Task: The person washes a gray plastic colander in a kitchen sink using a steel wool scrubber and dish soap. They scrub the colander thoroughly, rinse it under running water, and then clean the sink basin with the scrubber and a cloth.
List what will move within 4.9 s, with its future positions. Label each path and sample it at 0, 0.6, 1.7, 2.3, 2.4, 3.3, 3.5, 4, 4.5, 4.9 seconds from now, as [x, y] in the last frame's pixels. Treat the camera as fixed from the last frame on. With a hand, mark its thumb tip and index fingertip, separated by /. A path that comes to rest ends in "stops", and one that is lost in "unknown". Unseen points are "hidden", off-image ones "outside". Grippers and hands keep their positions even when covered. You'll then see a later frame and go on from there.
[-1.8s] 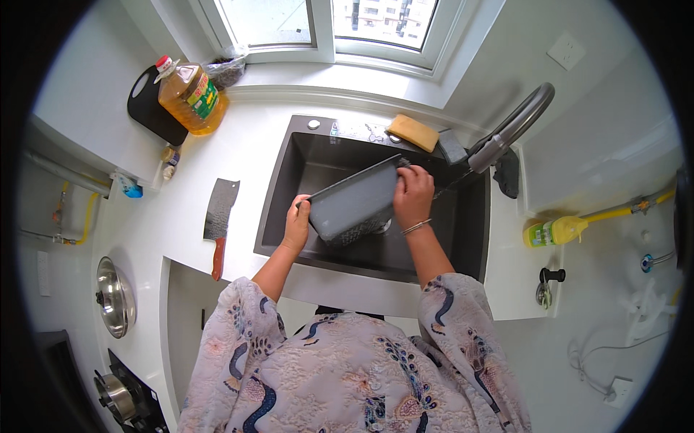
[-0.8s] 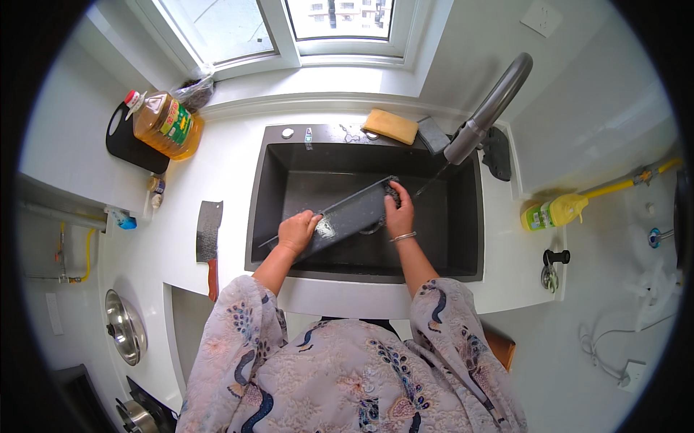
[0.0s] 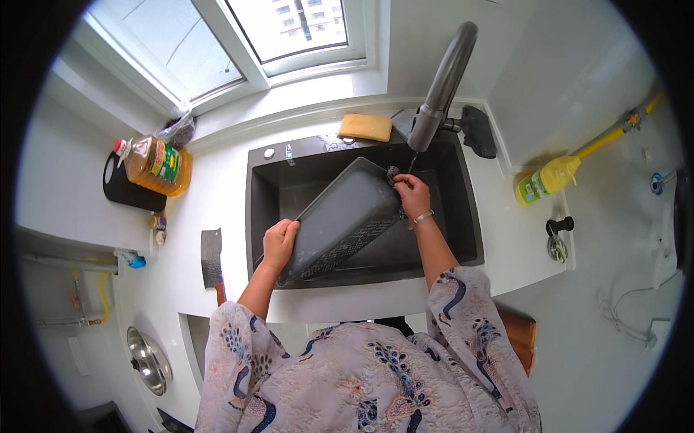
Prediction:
gray plastic colander: [342, 220] [358, 221] [374, 207] [381, 208] [375, 209] [348, 205] [340, 211] [368, 200] [395, 201] [392, 209]
steel wool scrubber: [394, 175] [390, 175] hidden [423, 169] [417, 175] [396, 167] [396, 175] [434, 185] hidden hidden
left hand: [299, 222]/[294, 232] [339, 209]/[328, 221] [353, 208]/[346, 218] [355, 208]/[347, 217] [349, 208]/[341, 218] [316, 209]/[311, 221] [309, 215]/[303, 226] [322, 207]/[321, 221] [340, 204]/[349, 210] [338, 199]/[349, 196]
right hand: [396, 186]/[393, 182] [397, 185]/[395, 180] [464, 115]/[461, 118] [425, 163]/[430, 159] [413, 175]/[416, 162] [401, 165]/[395, 155] [406, 165]/[398, 166] [433, 177]/[432, 168] [449, 157]/[434, 167] [420, 152]/[418, 160]

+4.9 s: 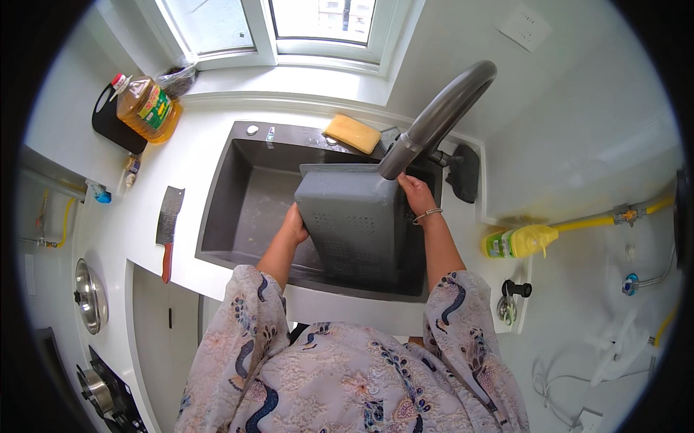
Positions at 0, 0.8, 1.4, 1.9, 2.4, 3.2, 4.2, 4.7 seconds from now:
gray plastic colander: [352, 222] [368, 214] [384, 208] [376, 207] [362, 207] [373, 211] [351, 221] [306, 216]
steel wool scrubber: hidden hidden hidden hidden [404, 204] [416, 219] [353, 225] [401, 209]
left hand: [304, 196]/[316, 196] [316, 166]/[329, 164] [404, 206]/[408, 185] [330, 175]/[326, 172] [342, 196]/[330, 179] [388, 193]/[363, 159] [315, 223]/[297, 209] [260, 225]/[251, 206]
right hand: [397, 175]/[393, 182] [428, 178]/[418, 180] [442, 181]/[432, 185] [424, 179]/[416, 187] [392, 169]/[383, 173] [403, 199]/[396, 193] [352, 230]/[349, 222] [398, 206]/[400, 196]

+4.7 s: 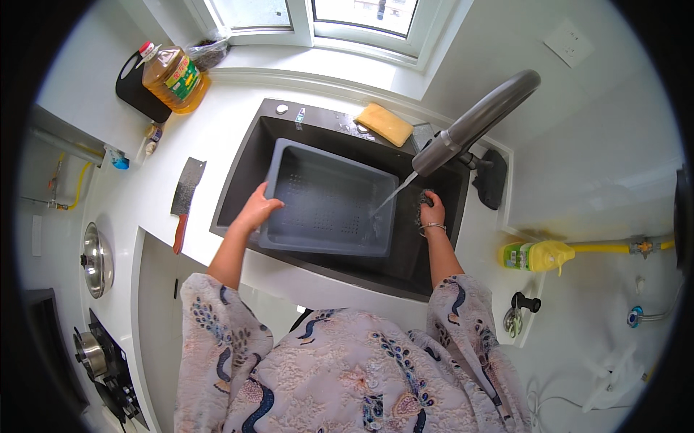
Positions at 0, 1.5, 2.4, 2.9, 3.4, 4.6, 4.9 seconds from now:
gray plastic colander: [329, 201] [420, 220] [328, 162] [317, 199] [318, 221] [388, 233] [391, 221]
steel wool scrubber: [424, 206] [506, 219] [379, 211] hidden hidden hidden hidden
left hand: [281, 205]/[273, 185] [357, 200]/[354, 205] [274, 185]/[285, 128] [252, 165]/[261, 168] [234, 181]/[252, 201] [315, 211]/[326, 224] [325, 204]/[334, 214]
right hand: [422, 202]/[425, 193] [482, 243]/[492, 220] [376, 196]/[379, 201] [383, 222]/[394, 219] [395, 234]/[396, 237] [467, 221]/[473, 229] [465, 223]/[477, 223]

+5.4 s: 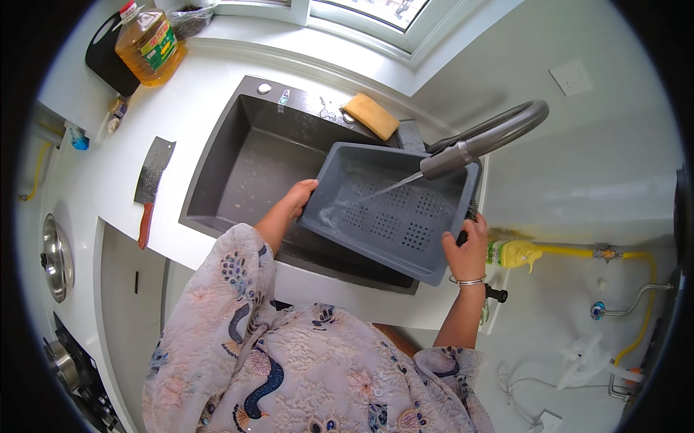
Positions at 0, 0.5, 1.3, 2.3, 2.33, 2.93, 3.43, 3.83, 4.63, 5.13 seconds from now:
gray plastic colander: [390, 211] [399, 201] [414, 245] [312, 206] [308, 207] [314, 176] [295, 151] [296, 152] [374, 181] [350, 150]
steel wool scrubber: [470, 222] [477, 231] [494, 259] hidden hidden hidden [377, 164] [388, 169] [467, 214] [450, 180]
left hand: [320, 181]/[328, 187] [323, 164]/[330, 168] [354, 205]/[352, 205] [257, 160]/[253, 169] [251, 163]/[248, 173] [249, 184]/[245, 178] [220, 189]/[216, 177] [225, 198]/[219, 185] [308, 202]/[311, 204] [288, 179]/[286, 174]
right hand: [451, 236]/[464, 234] [453, 244]/[464, 248] [467, 275]/[478, 285] [390, 225]/[392, 230] [386, 224]/[388, 229] [382, 197]/[389, 195] [367, 160]/[378, 149] [383, 172]/[393, 157] [448, 215]/[455, 217] [438, 180]/[442, 182]

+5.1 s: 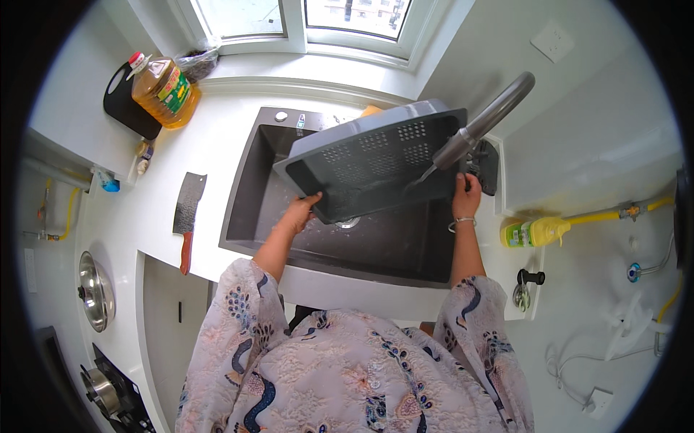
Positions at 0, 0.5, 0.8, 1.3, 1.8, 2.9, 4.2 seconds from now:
gray plastic colander: [372, 160] [323, 159] [337, 182] [341, 193] [339, 189] [342, 214] [315, 211]
steel wool scrubber: [470, 173] [404, 193] [399, 208] hidden hidden hidden [403, 175]
left hand: [319, 195]/[317, 191] [280, 212]/[280, 215] [285, 221]/[287, 226] [276, 210]/[275, 214] [294, 224]/[275, 177] [281, 257]/[300, 240] [216, 223]/[229, 206]
right hand: [458, 175]/[462, 176] [402, 183]/[412, 176] [418, 188]/[407, 188] [417, 211]/[412, 215] [381, 225]/[381, 235] [390, 178]/[388, 170] [395, 181]/[394, 164]

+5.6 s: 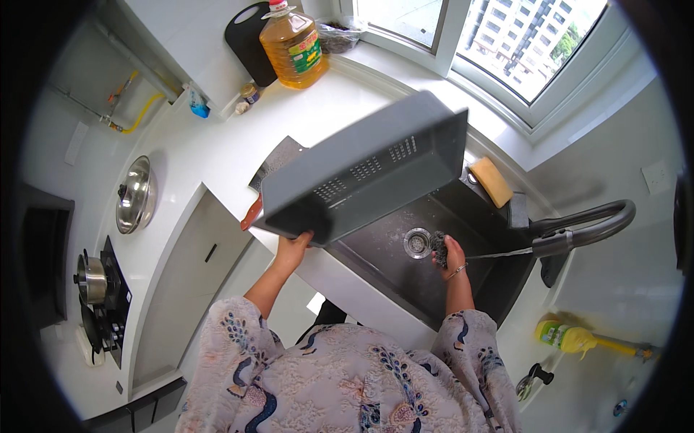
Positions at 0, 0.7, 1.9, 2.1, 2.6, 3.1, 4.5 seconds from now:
gray plastic colander: [363, 171] [313, 154] [320, 140] stops
steel wool scrubber: [439, 248] [455, 266] [396, 185] [361, 188] [365, 161] [326, 200] [357, 164]
left hand: [309, 231]/[307, 225] [283, 200]/[290, 203] [304, 208]/[315, 198] [305, 204]/[312, 194] [323, 225]/[323, 214] [321, 226]/[322, 217] [311, 224]/[318, 213]
right hand: [447, 236]/[443, 234] [464, 256]/[469, 255] [391, 196]/[393, 182] [370, 203]/[365, 194] [363, 163]/[371, 158] [330, 204]/[331, 199] [360, 160]/[369, 157]

